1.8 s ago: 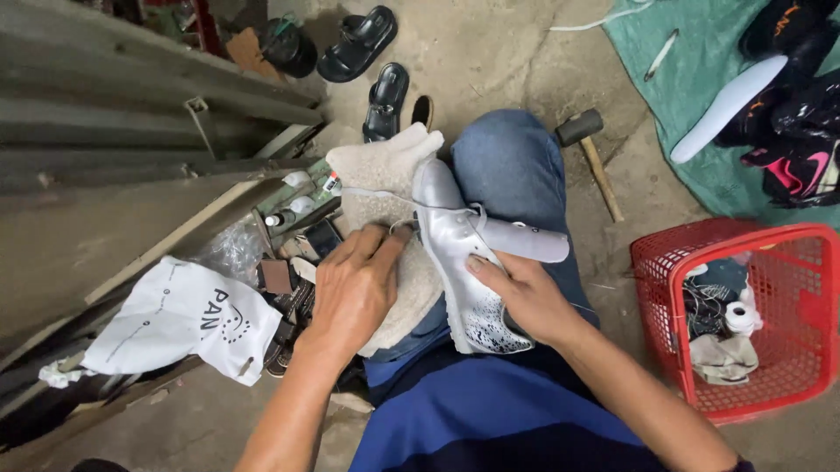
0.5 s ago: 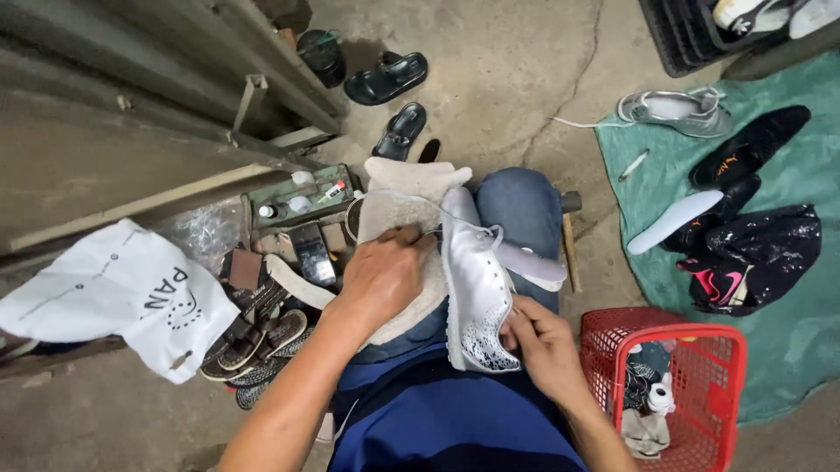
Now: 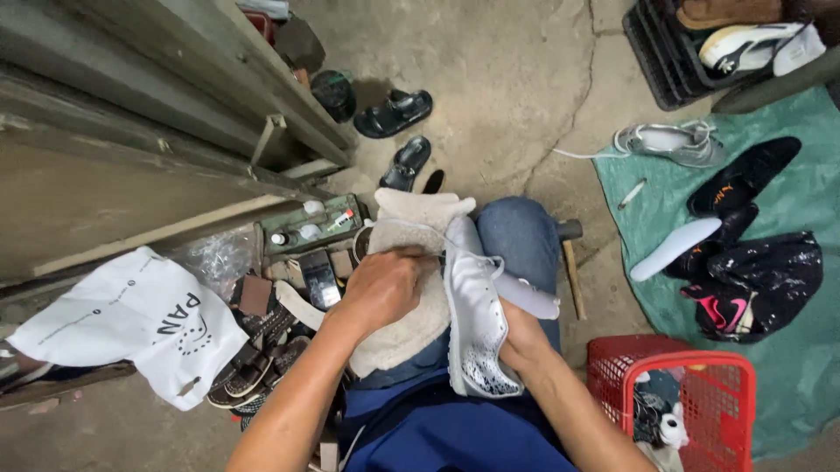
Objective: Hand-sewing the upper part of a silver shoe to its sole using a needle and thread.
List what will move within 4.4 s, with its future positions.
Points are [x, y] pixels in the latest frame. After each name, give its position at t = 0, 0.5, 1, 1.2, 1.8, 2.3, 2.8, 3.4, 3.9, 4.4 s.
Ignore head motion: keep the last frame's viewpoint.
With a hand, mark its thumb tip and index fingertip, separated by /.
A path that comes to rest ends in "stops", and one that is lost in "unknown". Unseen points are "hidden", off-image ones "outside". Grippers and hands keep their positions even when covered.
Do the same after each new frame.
silver sneaker with speckled heel: [476, 309] [474, 302] [468, 296] [464, 292] [481, 308] stops
stitching awl needle: [429, 260] [436, 252] [433, 263] [338, 269] [392, 284] [431, 275] [419, 276] [404, 314] [370, 301] [433, 277]
white sewing thread: hidden hidden hidden [400, 264] [543, 352] [441, 280] [436, 258] [430, 276] [420, 273] [539, 349]
left hand: [420, 273]/[417, 289] [410, 269]/[426, 285] [448, 271]/[413, 269] [376, 272]/[334, 267] [406, 292]/[396, 288] [438, 281]/[435, 267] [435, 278]/[442, 271] [402, 318]/[381, 346] [383, 291]/[370, 305] [426, 272]/[435, 255]
right hand: [487, 291]/[473, 285] [484, 283]/[473, 277] [487, 290]/[479, 294] [486, 294]/[482, 286] [586, 395]/[576, 372] [475, 317]/[479, 292] [472, 313]/[473, 292] [468, 314]/[480, 329] [517, 325]/[510, 352] [573, 400]/[588, 410]

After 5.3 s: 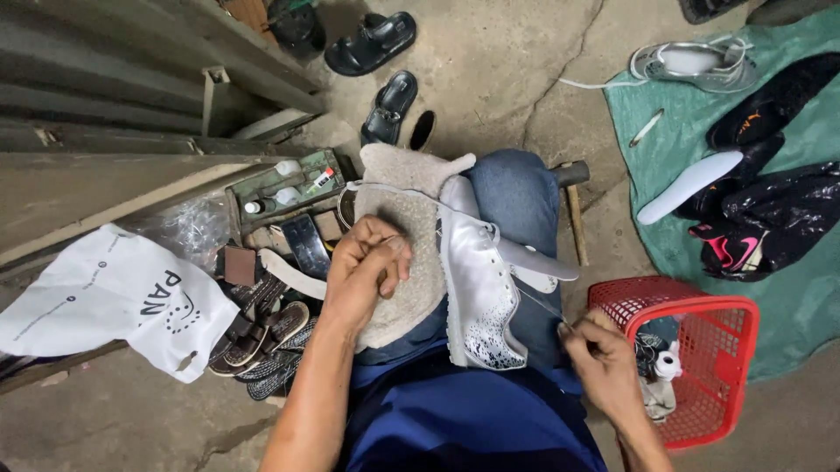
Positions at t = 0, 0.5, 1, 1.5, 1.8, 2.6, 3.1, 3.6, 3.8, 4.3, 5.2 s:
stitching awl needle: [388, 244] [419, 259] [423, 273] [405, 262] [395, 264] [422, 271] [432, 270] [431, 261] [432, 259] [430, 248] [438, 234]
white sewing thread: [541, 303] [518, 301] [435, 268] hidden hidden [437, 260] [445, 258] [446, 245] [444, 245] [441, 241] [513, 288]
left hand: [400, 245]/[401, 249] [413, 268]/[426, 242] [421, 264]/[433, 245] [417, 258]/[422, 243] [399, 279]/[399, 266] [412, 299]/[422, 270] [418, 299]/[426, 272] [414, 293]/[427, 265] [413, 291]/[428, 264] [405, 286]/[433, 267] [421, 263]/[440, 248]
right hand: [566, 333]/[577, 358] [524, 308]/[511, 286] [510, 338]/[510, 339] [498, 275]/[488, 257] [473, 261]/[459, 255] [473, 277]/[466, 254] [480, 278]/[473, 274] [484, 281]/[478, 273] [483, 283]/[477, 273] [472, 282]/[464, 274] [470, 266]/[456, 267]

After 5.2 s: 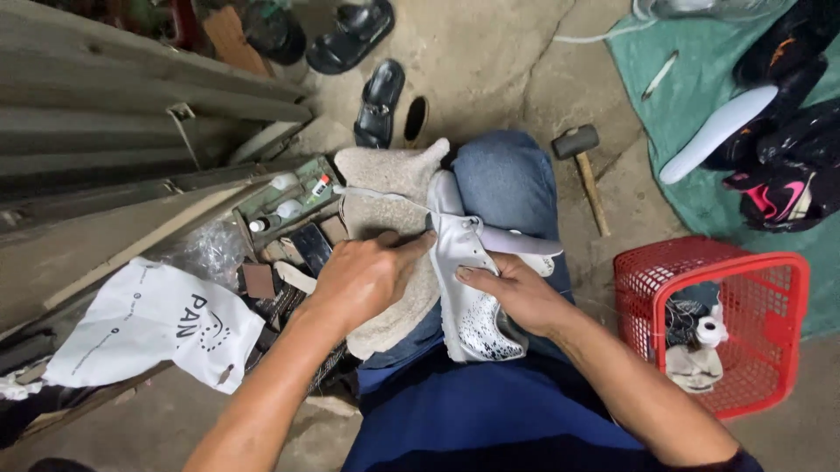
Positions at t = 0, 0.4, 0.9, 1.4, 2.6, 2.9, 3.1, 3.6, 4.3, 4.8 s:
silver sneaker with speckled heel: [467, 271] [464, 285] [464, 285] [464, 289] [455, 270] [451, 265] [452, 261] [456, 260] [464, 283] [473, 286]
stitching awl needle: [425, 240] [403, 260] [404, 265] [399, 262] [400, 251] [406, 252] [407, 245] [411, 252] [350, 299] [365, 295]
white sewing thread: [510, 287] [543, 301] [526, 329] [504, 293] hidden hidden hidden hidden hidden [534, 315]
left hand: [410, 272]/[430, 253] [398, 274]/[394, 263] [401, 280]/[396, 265] [398, 277]/[394, 266] [402, 263]/[403, 253] [397, 264]/[404, 251] [398, 274]/[406, 261] [425, 256]/[402, 260] [375, 294]/[335, 314] [387, 293]/[377, 300]
right hand: [459, 271]/[446, 272] [599, 316]/[603, 329] [545, 345]/[539, 338] [507, 292]/[487, 288] [467, 245]/[465, 224] [473, 249]/[471, 227] [477, 253]/[479, 235] [481, 251]/[475, 236] [490, 293]/[474, 285] [562, 335]/[553, 309]

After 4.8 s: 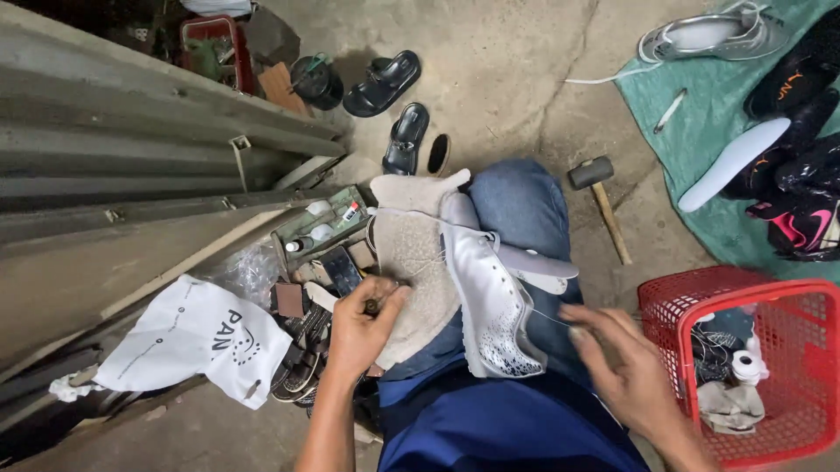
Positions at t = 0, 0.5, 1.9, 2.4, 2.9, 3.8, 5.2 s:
stitching awl needle: [386, 295] [432, 304] [404, 272] [423, 275] [424, 274] [419, 268] [417, 265]
white sewing thread: [545, 315] [445, 276] [550, 308] [436, 258] [437, 262] [438, 253] [533, 301]
left hand: [406, 293]/[397, 300] [451, 301]/[447, 304] [427, 267]/[411, 283] [426, 275]/[428, 282] [435, 272]/[437, 276] [439, 265]/[440, 262] [428, 265]/[424, 263]
right hand: [574, 336]/[565, 311] [476, 288]/[498, 265] [603, 344]/[595, 313] [504, 313]/[501, 292] [505, 310]/[494, 297] [511, 314]/[509, 326] [525, 328]/[522, 297]

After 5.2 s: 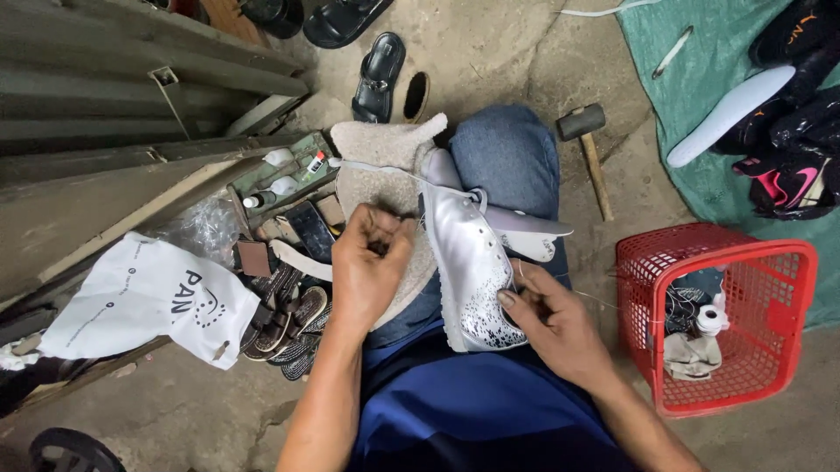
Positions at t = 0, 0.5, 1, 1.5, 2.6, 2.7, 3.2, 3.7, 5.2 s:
stitching awl needle: [392, 232] [414, 265] [434, 285] [403, 242] [348, 253] [361, 257] [410, 265] [395, 265] [412, 248]
white sewing thread: [520, 273] [420, 235] [425, 245] [416, 230] [561, 283] [561, 286] [531, 288] [555, 280] [427, 232]
left hand: [406, 232]/[401, 230] [416, 259]/[413, 260] [432, 260]/[426, 281] [417, 238]/[411, 232] [363, 252]/[364, 236] [383, 258]/[375, 216] [413, 254]/[417, 231] [409, 254]/[406, 238] [389, 280]/[413, 262]
right hand: [509, 300]/[507, 266] [498, 291]/[492, 270] [484, 271]/[493, 288] [489, 280]/[492, 292] [592, 301]/[610, 324] [603, 309]/[607, 325] [573, 289]/[568, 307] [536, 309]/[525, 279] [483, 261]/[479, 244]

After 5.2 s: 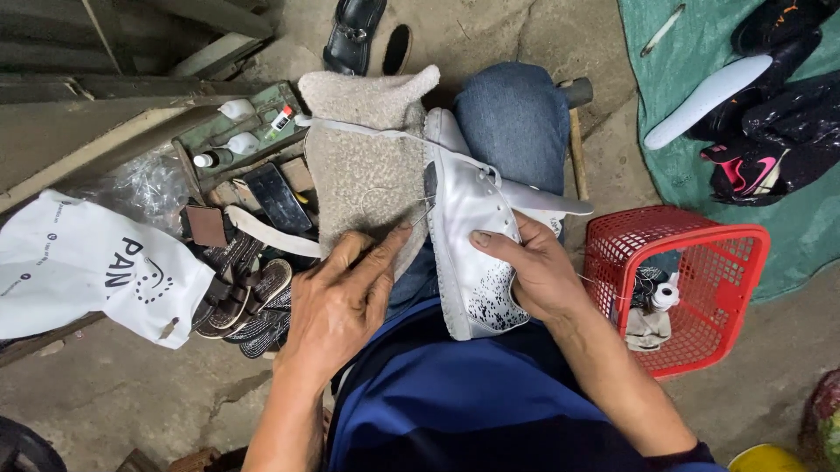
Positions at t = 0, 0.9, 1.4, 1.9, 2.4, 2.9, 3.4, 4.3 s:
silver sneaker with speckled heel: [471, 236] [456, 234] [453, 227] [445, 231] [448, 227] [450, 244] stops
stitching awl needle: [411, 223] [414, 211] [409, 208] [403, 211] [398, 193] [394, 206] [390, 209] [394, 213]
white sewing thread: [429, 206] [618, 254] [618, 254] [618, 254] [618, 254] [546, 262] [537, 323] [506, 304]
left hand: [384, 259]/[412, 239] [384, 260]/[416, 230] [391, 247]/[415, 213] [382, 245]/[412, 215] [383, 217]/[401, 202] [376, 233]/[391, 210] [383, 234]/[389, 209] [381, 238]/[396, 223]
right hand: [478, 239]/[473, 220] [459, 254]/[451, 259] [451, 240]/[449, 258] [447, 245]/[435, 249] [471, 247]/[449, 227] [609, 295]/[619, 272] [542, 312]/[533, 303] [497, 283]/[484, 264]

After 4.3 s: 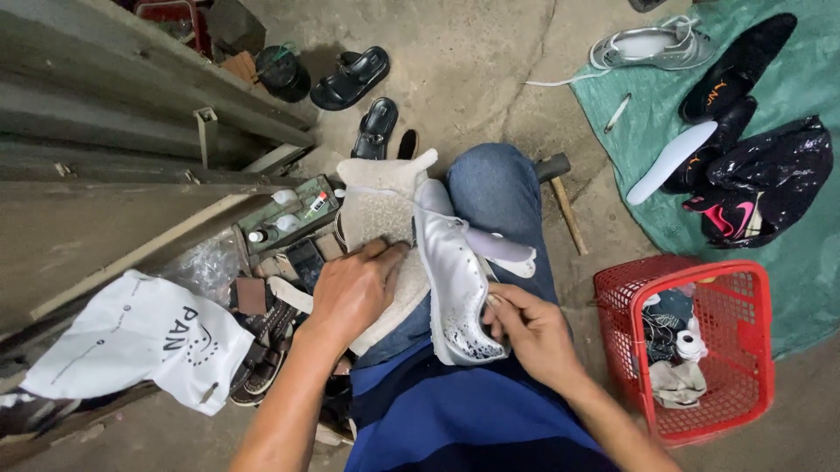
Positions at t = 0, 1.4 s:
right hand: [495, 303]/[483, 289] [461, 262]/[446, 253]

